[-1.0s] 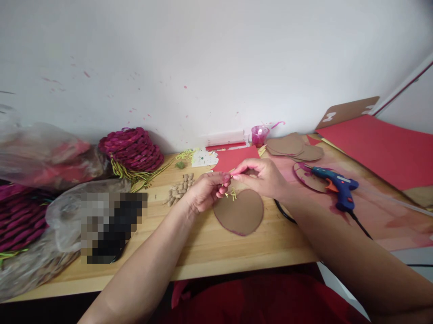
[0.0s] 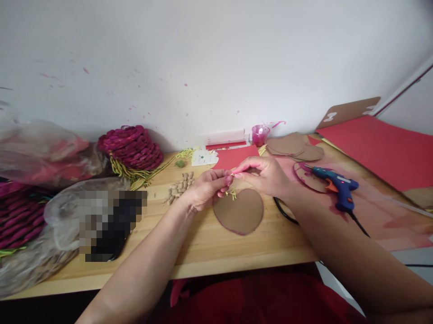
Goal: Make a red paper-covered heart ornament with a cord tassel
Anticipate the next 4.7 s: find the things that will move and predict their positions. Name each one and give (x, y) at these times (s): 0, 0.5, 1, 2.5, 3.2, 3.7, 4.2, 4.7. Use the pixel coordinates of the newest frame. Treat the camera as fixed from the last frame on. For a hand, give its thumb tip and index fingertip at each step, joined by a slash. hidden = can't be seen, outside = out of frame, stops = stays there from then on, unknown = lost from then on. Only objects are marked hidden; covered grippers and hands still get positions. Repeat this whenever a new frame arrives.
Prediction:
left hand: (237, 179)/(230, 183) (236, 183)/(230, 178) (240, 180)/(230, 176) (238, 175)/(233, 176) (233, 172)/(228, 173) stops

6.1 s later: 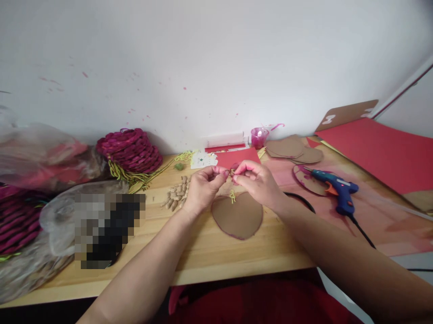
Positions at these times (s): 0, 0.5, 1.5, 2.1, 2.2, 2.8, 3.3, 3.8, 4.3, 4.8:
thin yellow cord: (231, 174) (229, 175) (227, 176) (232, 176) (233, 177) (232, 179) (234, 186) (228, 178) (232, 175) (238, 171)
left hand: (231, 172)/(227, 175) (233, 171)/(226, 176) (232, 171)/(224, 178) (237, 175)/(230, 179) (237, 176)/(231, 179) (235, 174)/(230, 184) (239, 190)/(233, 186) (233, 180)/(228, 180) stops
right hand: (232, 178)/(238, 177) (230, 177)/(235, 177) (229, 180)/(231, 168) (232, 171)/(235, 171) (232, 170)/(235, 172) (231, 172)/(234, 173) (230, 177)/(232, 179) (233, 174)/(232, 168) (233, 175)/(236, 175) (248, 162)/(250, 164)

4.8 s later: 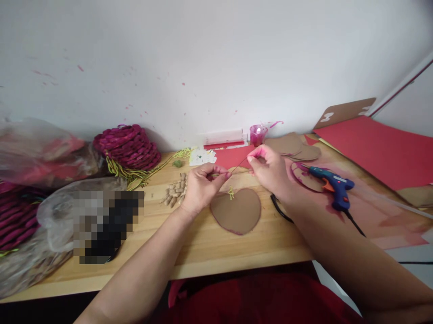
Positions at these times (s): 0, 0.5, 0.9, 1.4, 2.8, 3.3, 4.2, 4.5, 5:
thin yellow cord: (236, 167) (238, 175) (239, 178) (240, 175) (245, 176) (240, 184) (240, 185) stops
left hand: (231, 174)/(227, 176) (237, 178)/(233, 182) (237, 179)/(233, 183) (241, 181)/(235, 183) (168, 201)/(161, 196) (128, 222)/(100, 207) (130, 222)/(94, 207) (62, 238)/(74, 221) (78, 238)/(88, 219)
right hand: (246, 159)/(249, 161) (241, 158)/(246, 161) (240, 161)/(247, 162) (239, 156)/(245, 157) (246, 150)/(251, 154) (237, 162)/(243, 164) (235, 164)/(241, 166) (233, 165)/(240, 167) (231, 165)/(240, 168)

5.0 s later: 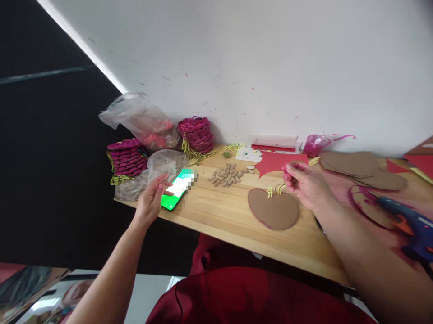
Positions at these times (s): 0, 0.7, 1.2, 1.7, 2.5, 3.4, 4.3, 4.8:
thin yellow cord: (281, 186) (281, 186) (280, 185) (286, 175) (274, 174) (270, 177) (276, 172) (285, 167)
left hand: (165, 183)/(168, 174) (208, 185)/(210, 173) (248, 192)/(259, 187) (290, 173)/(282, 173) (288, 176)/(280, 179) (276, 158)/(270, 168) (289, 171)/(285, 163) (285, 166)/(279, 177)
right hand: (282, 165)/(288, 171) (281, 166)/(286, 171) (280, 165)/(287, 170) (283, 163)/(289, 168) (279, 167)/(279, 167) (272, 175)/(267, 180) (282, 164)/(279, 164) (302, 155)/(299, 158)

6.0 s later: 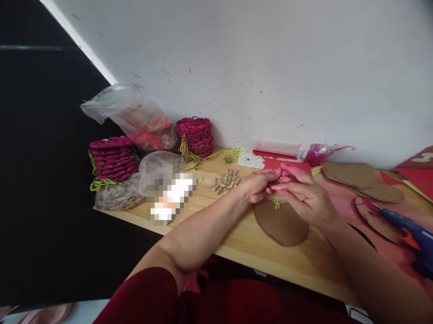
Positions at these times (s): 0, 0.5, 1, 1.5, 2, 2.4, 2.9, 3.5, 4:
thin yellow cord: (278, 183) (272, 162) (278, 162) (284, 170) (292, 177) (290, 181) (289, 180) (294, 184) (294, 187)
black-handled scissors: (356, 233) (356, 233) (356, 233) (356, 233) (334, 225) (334, 225) (334, 213) (339, 196) (325, 189)
left hand: (285, 171)/(284, 174) (281, 167)/(278, 168) (278, 169)/(285, 164) (291, 171)/(290, 172) (303, 179)/(294, 179) (305, 184)/(299, 178) (306, 186)/(299, 168) (309, 192)/(299, 174) (311, 196)/(299, 185)
right hand: (280, 189)/(272, 186) (278, 189)/(272, 188) (285, 207)/(277, 205) (281, 237)/(273, 232) (339, 232)/(342, 226) (337, 233)/(346, 233) (324, 215)/(329, 219) (307, 194)/(318, 196) (298, 192)/(313, 195)

